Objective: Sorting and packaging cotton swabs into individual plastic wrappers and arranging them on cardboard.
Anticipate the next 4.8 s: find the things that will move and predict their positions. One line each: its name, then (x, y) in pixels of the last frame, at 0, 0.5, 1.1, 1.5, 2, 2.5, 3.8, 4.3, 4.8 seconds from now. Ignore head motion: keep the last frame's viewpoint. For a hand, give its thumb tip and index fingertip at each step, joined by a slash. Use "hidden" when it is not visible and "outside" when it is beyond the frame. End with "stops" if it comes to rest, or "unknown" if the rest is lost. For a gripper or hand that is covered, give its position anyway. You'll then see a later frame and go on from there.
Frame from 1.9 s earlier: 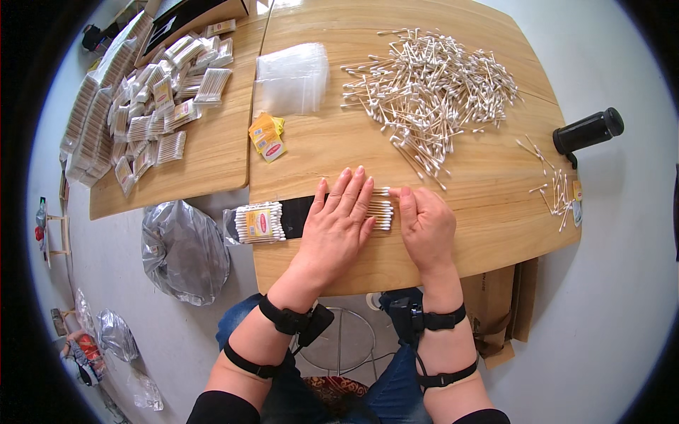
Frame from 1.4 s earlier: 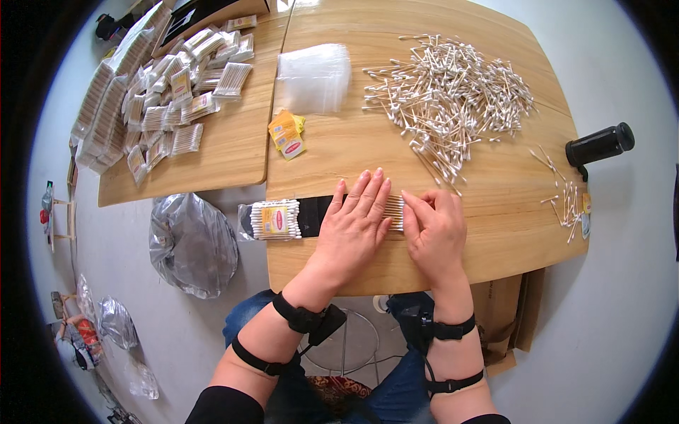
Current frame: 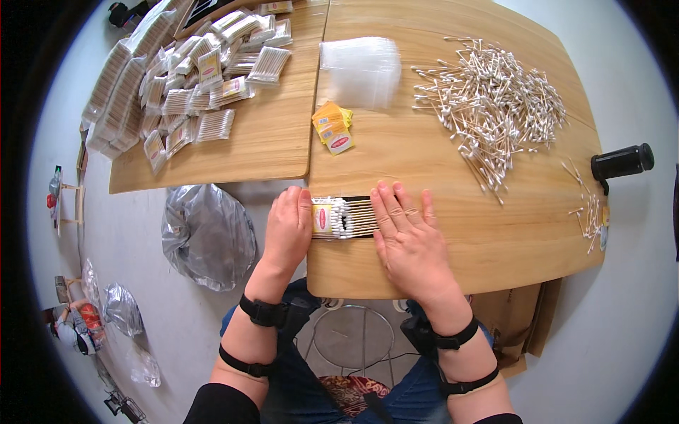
row of wooden cotton swabs: (365, 216) (354, 216) (355, 217) (346, 215) hidden hidden hidden hidden hidden
row of wooden cotton swabs: hidden hidden hidden hidden hidden hidden (420, 211) (425, 226) (426, 226)
left hand: (306, 193)/(304, 201) (306, 191)/(304, 199) (292, 185)/(295, 206) (290, 184)/(294, 207) (285, 186)/(297, 208) (287, 187)/(285, 204) (407, 211)/(417, 188) (417, 224)/(413, 219) (414, 222)/(424, 194)
right hand: (377, 233)/(376, 193) (353, 238)/(360, 193) (342, 253)/(370, 196) (321, 255)/(350, 196) unknown

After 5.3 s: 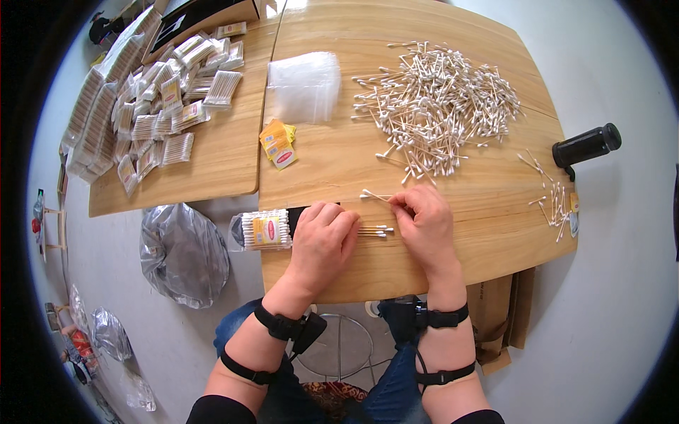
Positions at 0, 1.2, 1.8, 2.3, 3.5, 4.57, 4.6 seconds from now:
single wooden cotton swab: hidden (367, 156) (367, 156) (367, 213) hidden hidden hidden
left hand: (356, 223)/(355, 218) (362, 224)/(357, 217) (351, 193)/(347, 168) (351, 217)/(353, 206) (364, 220)/(364, 203) (359, 217)/(357, 212) (358, 217)/(357, 212)
right hand: (397, 205)/(399, 200) (405, 206)/(403, 201) (396, 199)/(395, 175) (409, 197)/(412, 188) (400, 202)/(395, 186) (393, 199)/(394, 196) (395, 198)/(395, 196)

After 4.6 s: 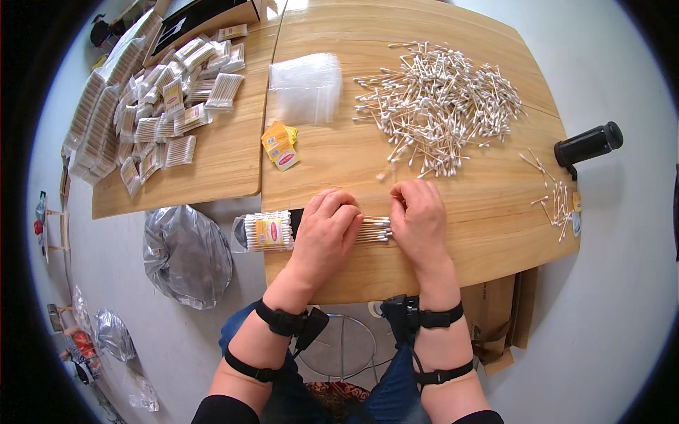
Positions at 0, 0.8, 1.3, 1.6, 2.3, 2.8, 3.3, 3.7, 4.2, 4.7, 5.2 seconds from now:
left hand: (359, 217)/(357, 213) (369, 190)/(362, 165) (351, 224)/(355, 208) (368, 247)/(368, 204) (377, 248)/(371, 201) (358, 223)/(356, 197) (330, 213)/(348, 183) (374, 245)/(370, 201) (370, 241)/(371, 202) (369, 241)/(371, 202) unknown
right hand: (395, 199)/(395, 197) (401, 197)/(395, 190) (409, 198)/(405, 192) (406, 197)/(403, 190) (408, 194)/(404, 187) (407, 197)/(393, 186) (382, 209)/(369, 189) (412, 207)/(397, 219) (398, 229)/(396, 243) (399, 225)/(394, 239) (399, 221)/(395, 234)

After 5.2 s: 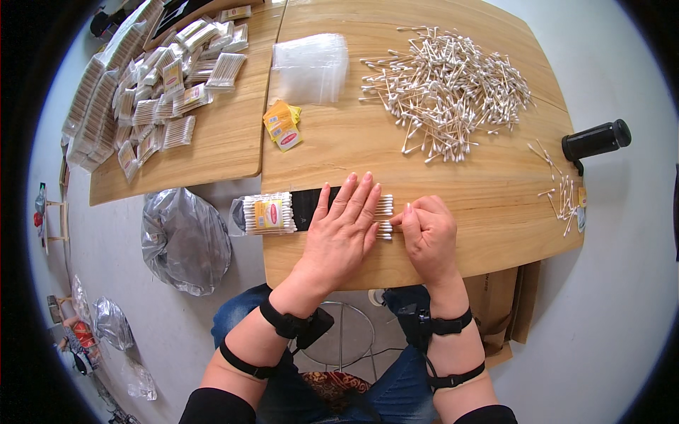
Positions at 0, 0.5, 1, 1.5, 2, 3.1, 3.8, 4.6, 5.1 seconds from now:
clear swab packet with yellow label: (265, 214) (265, 214) (265, 214) (265, 214) hidden (275, 214) (276, 215) (243, 215) (267, 206)
row of wooden cotton swabs: (380, 216) (379, 216) (380, 216) (380, 216) (360, 214) (304, 211) (305, 210) hidden hidden
right hand: (405, 207)/(400, 220) (404, 203)/(399, 215) (404, 199)/(399, 209) (382, 232)/(385, 189) (371, 232)/(377, 190) (308, 232)/(311, 186) (295, 252)/(316, 187) (246, 259)/(250, 199) (284, 260)/(274, 178)

